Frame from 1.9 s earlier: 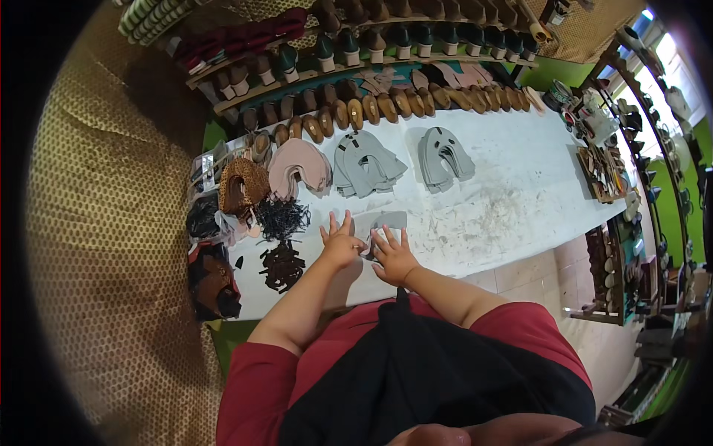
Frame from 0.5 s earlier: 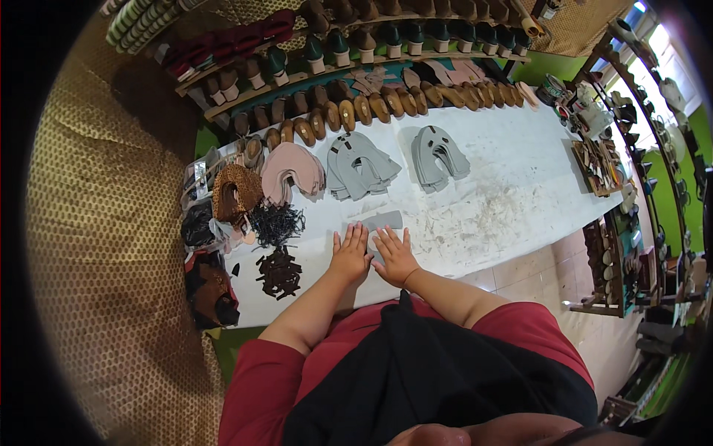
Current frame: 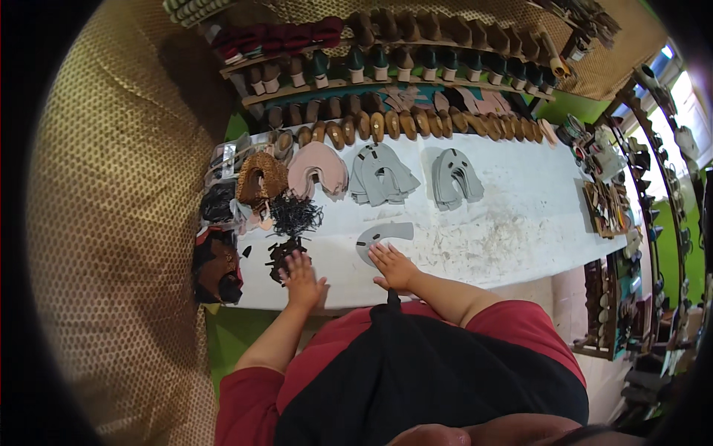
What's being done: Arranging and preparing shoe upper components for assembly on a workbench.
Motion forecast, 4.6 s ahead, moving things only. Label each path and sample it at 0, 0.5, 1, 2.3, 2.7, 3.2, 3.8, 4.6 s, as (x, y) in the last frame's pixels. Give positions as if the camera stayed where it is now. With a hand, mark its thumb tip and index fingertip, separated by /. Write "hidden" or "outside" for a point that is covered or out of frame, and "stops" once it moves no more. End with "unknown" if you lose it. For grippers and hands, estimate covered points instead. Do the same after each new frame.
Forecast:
gray U-shaped shoe upper: (374, 235) (374, 235) (374, 235) (373, 237) (376, 236) (376, 248) (404, 230) (447, 171)
left hand: (323, 280)/(302, 253) (324, 300)/(278, 282) (326, 299)/(278, 282) (321, 294)/(284, 278) (321, 294)/(284, 278) (323, 301)/(282, 279) unknown
right hand: (374, 281)/(371, 252) (375, 267)/(373, 238) (378, 275)/(371, 249) (379, 272)/(375, 237) (381, 279)/(378, 248) (381, 254)/(374, 240) (401, 224)/(397, 220) (456, 158)/(452, 156)

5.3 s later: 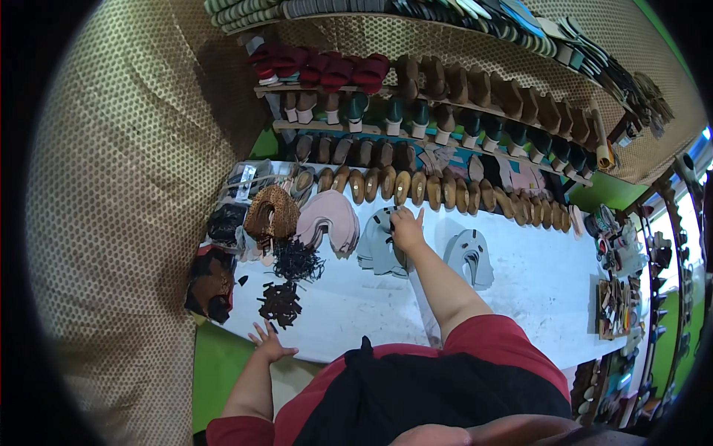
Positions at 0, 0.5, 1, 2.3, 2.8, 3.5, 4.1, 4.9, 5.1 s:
gray U-shaped shoe upper: (385, 226) (380, 287) (357, 309) (340, 308) (340, 308) (340, 308) (340, 308) (345, 308) (346, 308)
left hand: (298, 354)/(262, 321) (300, 353)/(264, 321) (303, 352)/(269, 319) (308, 354)/(283, 320) (306, 351)/(272, 318) (302, 350)/(267, 317) (304, 350)/(265, 320) (340, 307)/(333, 305) (342, 303)/(339, 301)
right hand: (393, 231)/(388, 219) (387, 285)/(381, 280) (330, 303)/(320, 288) (284, 331)/(288, 329) (355, 298)/(354, 294) (351, 290)/(350, 284) (356, 312)/(347, 297) unknown

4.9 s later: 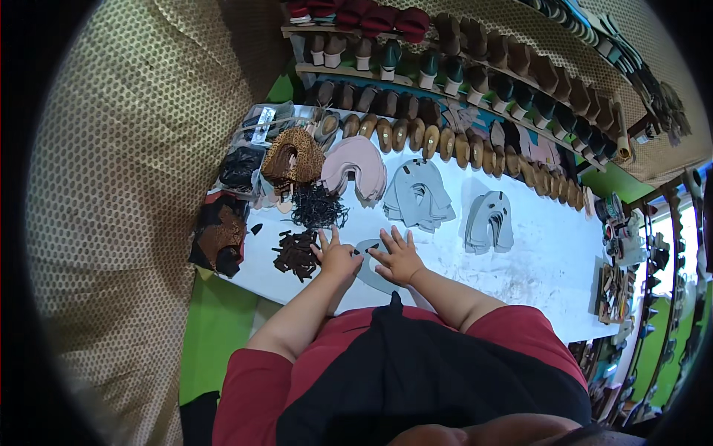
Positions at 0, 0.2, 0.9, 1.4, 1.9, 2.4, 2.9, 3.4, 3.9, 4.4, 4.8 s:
left hand: (361, 258)/(353, 256) (364, 254)/(359, 252) (357, 254)/(359, 249) (366, 254)/(365, 251) (363, 254)/(364, 251) (364, 253)/(362, 253) (362, 254)/(360, 254) (360, 253)/(358, 253) (354, 256)/(352, 256) (352, 257)/(352, 258) (350, 256)/(346, 238)

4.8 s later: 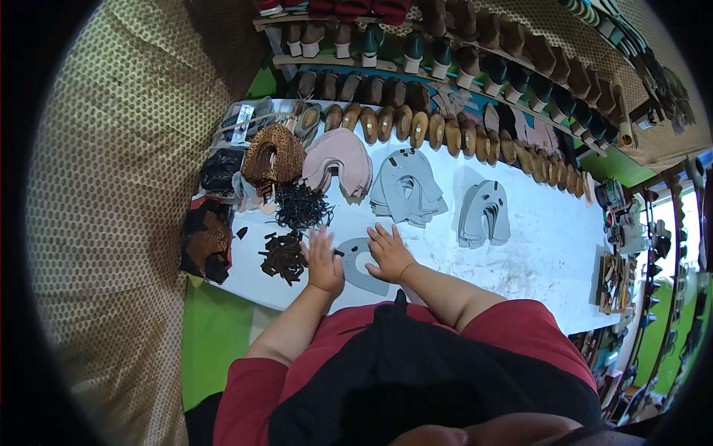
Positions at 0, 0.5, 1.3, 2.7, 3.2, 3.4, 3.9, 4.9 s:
left hand: (338, 256)/(332, 238) (360, 275)/(353, 244) (266, 275)/(252, 249) (315, 273)/(324, 252) (334, 282)/(351, 267) (333, 278)/(349, 264) (346, 267)/(341, 255) (341, 256)/(344, 255)
right hand: (368, 267)/(371, 243) (366, 266)/(365, 235) (319, 266)/(319, 262) (366, 268)/(367, 269) (358, 271)/(362, 269) (354, 280)/(355, 267) (352, 286)/(353, 268) (349, 285)/(352, 267)

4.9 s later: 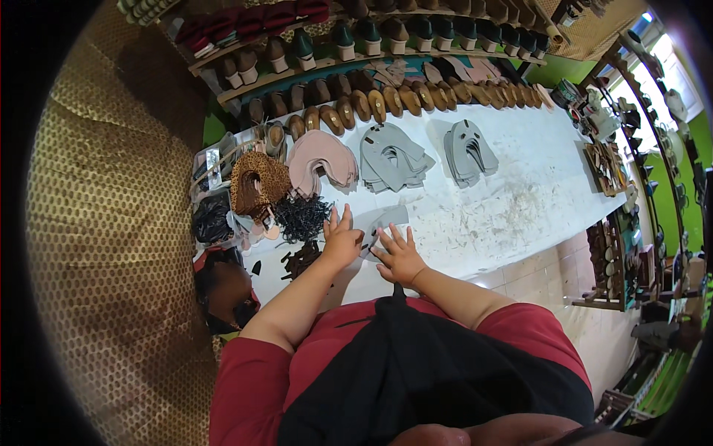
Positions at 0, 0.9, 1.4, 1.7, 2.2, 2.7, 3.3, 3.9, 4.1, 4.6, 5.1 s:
small dark strip: (373, 236) (380, 243) (383, 249) (377, 246) (366, 241) (366, 241) hidden hidden hidden hidden hidden
left hand: (360, 246)/(363, 244) (369, 252)/(367, 248) (366, 249)/(363, 247) (372, 257)/(365, 242) (359, 248)/(351, 243) (359, 249)/(353, 242) (364, 250)/(355, 248) (355, 245)/(353, 243) (356, 246)/(355, 243) (360, 244)/(359, 241) (362, 243)/(362, 242)
right hand: (381, 268)/(376, 251) (386, 263)/(383, 254) (384, 265)/(382, 258) (382, 264)/(379, 255) (374, 255)/(377, 252) (373, 249)/(376, 248) (375, 273)/(373, 251) (373, 273)/(371, 248) (373, 272)/(371, 248) (374, 269)/(372, 246) (379, 261)/(373, 246)

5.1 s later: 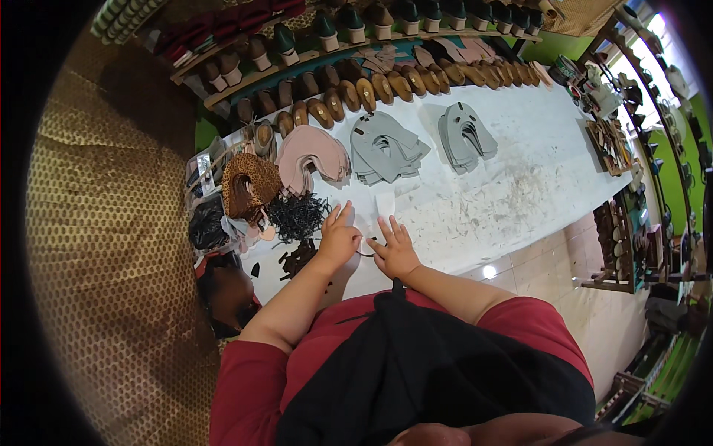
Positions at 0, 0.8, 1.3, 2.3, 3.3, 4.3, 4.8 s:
gray U-shaped shoe upper: (369, 234) (371, 234) (371, 237) (368, 229) (359, 224) stops
left hand: (358, 238)/(358, 237) (358, 238)/(357, 237) (359, 236)/(357, 234) (355, 233)/(354, 230) (356, 240)/(345, 209) (323, 270)/(307, 238) (300, 298)/(278, 274)
right hand: (377, 255)/(370, 241) (377, 254)/(369, 241) (380, 259)/(380, 251) (376, 255)/(379, 245) (374, 206)/(379, 198) (362, 256)/(356, 220) (366, 259)/(366, 223)

